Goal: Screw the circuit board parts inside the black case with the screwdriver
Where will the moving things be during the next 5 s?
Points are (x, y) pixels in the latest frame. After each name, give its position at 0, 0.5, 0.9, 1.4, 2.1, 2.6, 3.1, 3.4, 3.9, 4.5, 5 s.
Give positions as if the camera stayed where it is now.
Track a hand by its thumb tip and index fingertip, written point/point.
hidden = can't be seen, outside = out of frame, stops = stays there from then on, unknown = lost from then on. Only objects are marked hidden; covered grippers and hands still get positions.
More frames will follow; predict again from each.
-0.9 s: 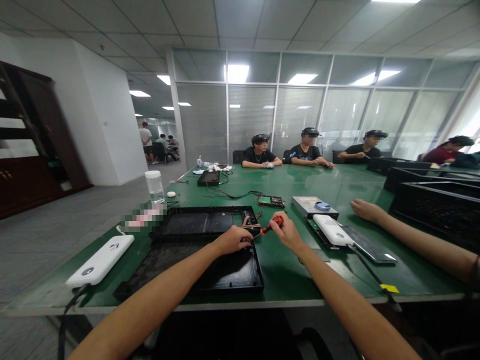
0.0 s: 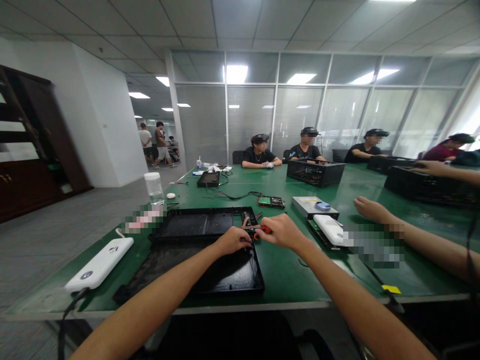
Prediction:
orange-handled screwdriver: (258, 235) (253, 229) (250, 224) (245, 218) (280, 213) (281, 200) (262, 311) (254, 276) (282, 227) (278, 211) (264, 223)
black case half with small circuit board: (200, 272) (200, 272) (200, 272) (200, 272) (200, 272) (200, 272) (202, 277) (204, 264) (218, 216) (216, 221) (216, 221)
black case half with ribbon cable: (205, 224) (205, 224) (205, 224) (205, 224) (205, 224) (205, 224) (203, 225) (209, 222) (205, 253) (204, 260) (203, 263)
left hand: (251, 246)/(252, 245) (251, 246)/(251, 245) (250, 246)/(252, 241) (249, 247)/(251, 244) (252, 255)/(253, 256) (246, 239)/(247, 234) (212, 242)/(211, 236) (218, 237)/(221, 231) (214, 291)/(214, 287) (217, 235)/(213, 228) (222, 242)/(227, 236)
right hand: (258, 232)/(262, 229) (235, 221)/(246, 217) (234, 220)/(244, 217) (240, 220)/(247, 214) (290, 208)/(289, 213) (278, 208)/(279, 209) (272, 315)/(264, 308) (258, 282)/(259, 281) (261, 230)/(258, 224) (274, 214)/(275, 220) (263, 228)/(264, 231)

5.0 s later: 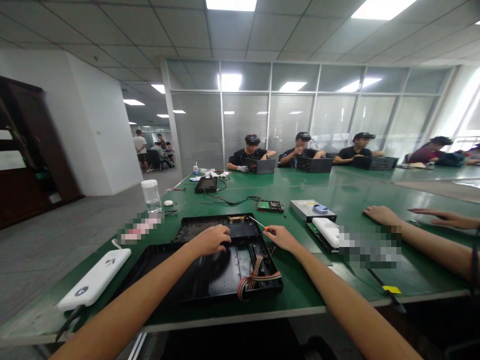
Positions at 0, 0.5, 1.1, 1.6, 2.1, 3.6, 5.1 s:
left hand: (225, 249)/(229, 243) (217, 247)/(223, 248) (218, 245)/(218, 247) (215, 247)/(215, 251) unknown
right hand: (266, 234)/(266, 236) (265, 235)/(267, 239) (265, 239)/(259, 232) (264, 236)/(260, 231) (265, 234)/(260, 229) (270, 227)/(269, 221) (279, 223)/(282, 227)

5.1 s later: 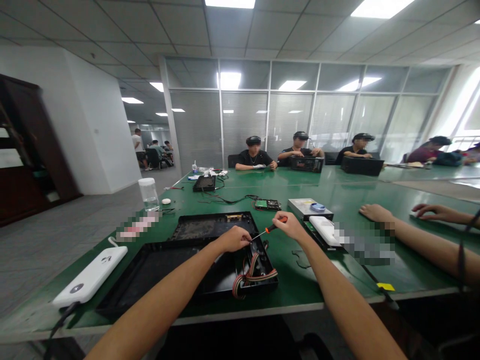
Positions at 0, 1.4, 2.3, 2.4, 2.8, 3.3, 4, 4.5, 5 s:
orange-handled screwdriver: (267, 231) (263, 232) (251, 226) (249, 225) (265, 223) (288, 206) (272, 302) (264, 281) (267, 254)
black case half with small circuit board: (215, 226) (215, 226) (215, 226) (215, 226) (215, 226) (215, 226) (215, 226) (209, 220) (205, 233)
black case half with ribbon cable: (197, 270) (197, 270) (197, 270) (197, 270) (197, 270) (197, 270) (206, 274) (203, 261) (205, 242)
left hand: (249, 244)/(252, 243) (249, 247)/(250, 245) (247, 245)/(249, 245) (246, 246)/(249, 245) (248, 241)/(250, 242) (225, 251)/(223, 251) (218, 240)/(217, 239) (209, 230)/(210, 228) (205, 253)/(204, 253)
right hand: (274, 222)/(277, 225) (268, 223)/(272, 227) (244, 215)/(254, 215) (244, 217)/(253, 215) (274, 210)/(274, 217) (278, 216)/(279, 218) (280, 297)/(284, 296) (268, 278)/(273, 276) (254, 237)/(253, 235)

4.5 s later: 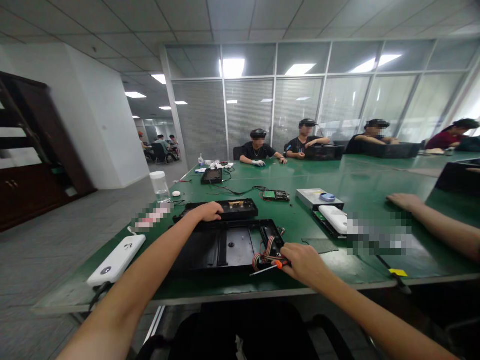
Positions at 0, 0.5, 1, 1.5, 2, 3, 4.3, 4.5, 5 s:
orange-handled screwdriver: (276, 265) (278, 241) (279, 224) (273, 219) (277, 215) (273, 218) (273, 210) (271, 204) (273, 220)
black case half with small circuit board: (219, 210) (218, 221) (218, 253) (211, 257) stops
black case half with ribbon cable: (217, 247) (218, 230) (218, 217) stops
left hand: (220, 219)/(221, 217) (221, 239)/(220, 239) (216, 279)/(215, 278) (252, 243)/(258, 237) (257, 241)/(256, 242) (259, 236)/(260, 237) (258, 239)/(259, 241) (257, 238)/(260, 240) (256, 238)/(259, 232)
right hand: (280, 262)/(285, 261) (265, 225)/(263, 223) (283, 222)/(277, 218) (272, 220)/(272, 222) (274, 217)/(274, 220) (269, 217)/(270, 220) (276, 220)/(277, 214) (285, 206)/(284, 207) (281, 207)/(281, 212)

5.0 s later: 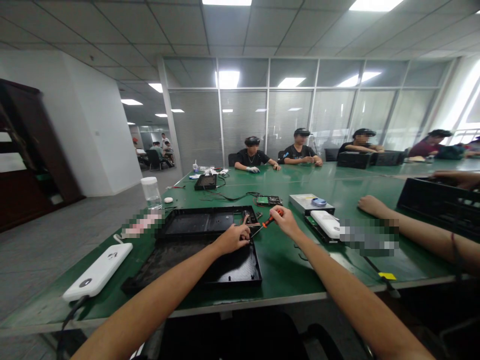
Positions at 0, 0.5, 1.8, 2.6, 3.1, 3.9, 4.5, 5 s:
orange-handled screwdriver: (265, 225) (258, 225) (257, 221) (270, 207) (260, 299) (273, 239) (278, 214) (271, 216)
black case half with small circuit board: (200, 265) (200, 265) (200, 265) (200, 265) (207, 265) (215, 234) (218, 220) (218, 220)
black case half with ribbon cable: (206, 223) (206, 223) (206, 223) (206, 223) (208, 223) (209, 234) (205, 258) (203, 256)
left hand: (248, 244)/(250, 237) (247, 244)/(250, 238) (247, 242)/(252, 233) (240, 229)/(239, 220) (221, 239)/(219, 234) (221, 257)/(222, 251) (215, 282)/(213, 274) (230, 233)/(231, 236)
right hand: (272, 212)/(272, 217) (261, 209)/(265, 216) (260, 205)/(264, 213) (264, 218)/(261, 225) (275, 298)/(271, 288) unknown

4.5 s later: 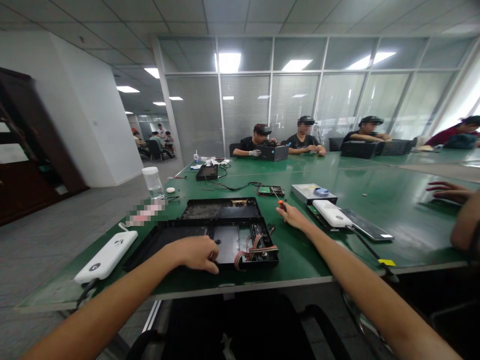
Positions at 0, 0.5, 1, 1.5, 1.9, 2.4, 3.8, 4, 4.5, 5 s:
orange-handled screwdriver: (280, 203) (272, 205) (265, 208) (267, 202) (273, 185) hidden (263, 207) (261, 206) (260, 206) (266, 207)
left hand: (218, 267)/(216, 260) (232, 222)/(233, 224) (251, 220)/(256, 219) (252, 217)/(254, 221) (251, 217)/(253, 219) (251, 217)/(254, 218) (252, 223)/(256, 223) stops
right hand: (278, 210)/(279, 211) (271, 212)/(273, 215) (264, 214)/(265, 218) (265, 208)/(267, 210) (282, 193)/(281, 191) unknown

